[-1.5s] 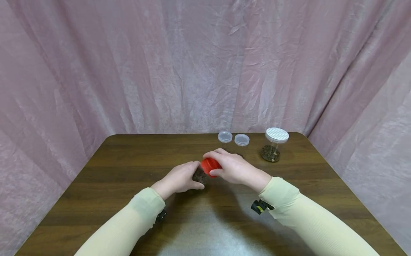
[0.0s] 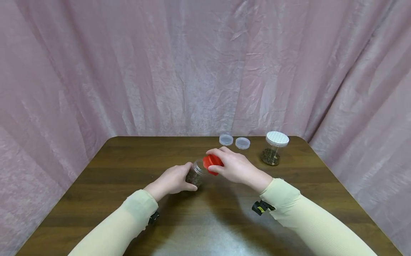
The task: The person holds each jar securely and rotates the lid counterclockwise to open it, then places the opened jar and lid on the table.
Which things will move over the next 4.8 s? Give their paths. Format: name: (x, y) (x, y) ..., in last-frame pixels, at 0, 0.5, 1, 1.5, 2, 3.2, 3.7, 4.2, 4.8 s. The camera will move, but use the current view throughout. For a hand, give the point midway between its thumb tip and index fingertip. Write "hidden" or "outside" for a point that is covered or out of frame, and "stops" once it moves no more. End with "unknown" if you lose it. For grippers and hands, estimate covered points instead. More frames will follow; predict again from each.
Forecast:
small clear jar of dried herbs: (196, 173) (187, 170) (182, 168) (176, 164) (174, 159) (170, 151) stops
red screw lid: (213, 164) (210, 165) (208, 165) (202, 163) (193, 159) stops
left hand: (193, 180) (183, 177) (179, 175) (172, 171) (171, 164) (170, 154) (168, 156) (168, 156) (161, 147)
right hand: (207, 160) (205, 162) (202, 162) (196, 161) (188, 157) stops

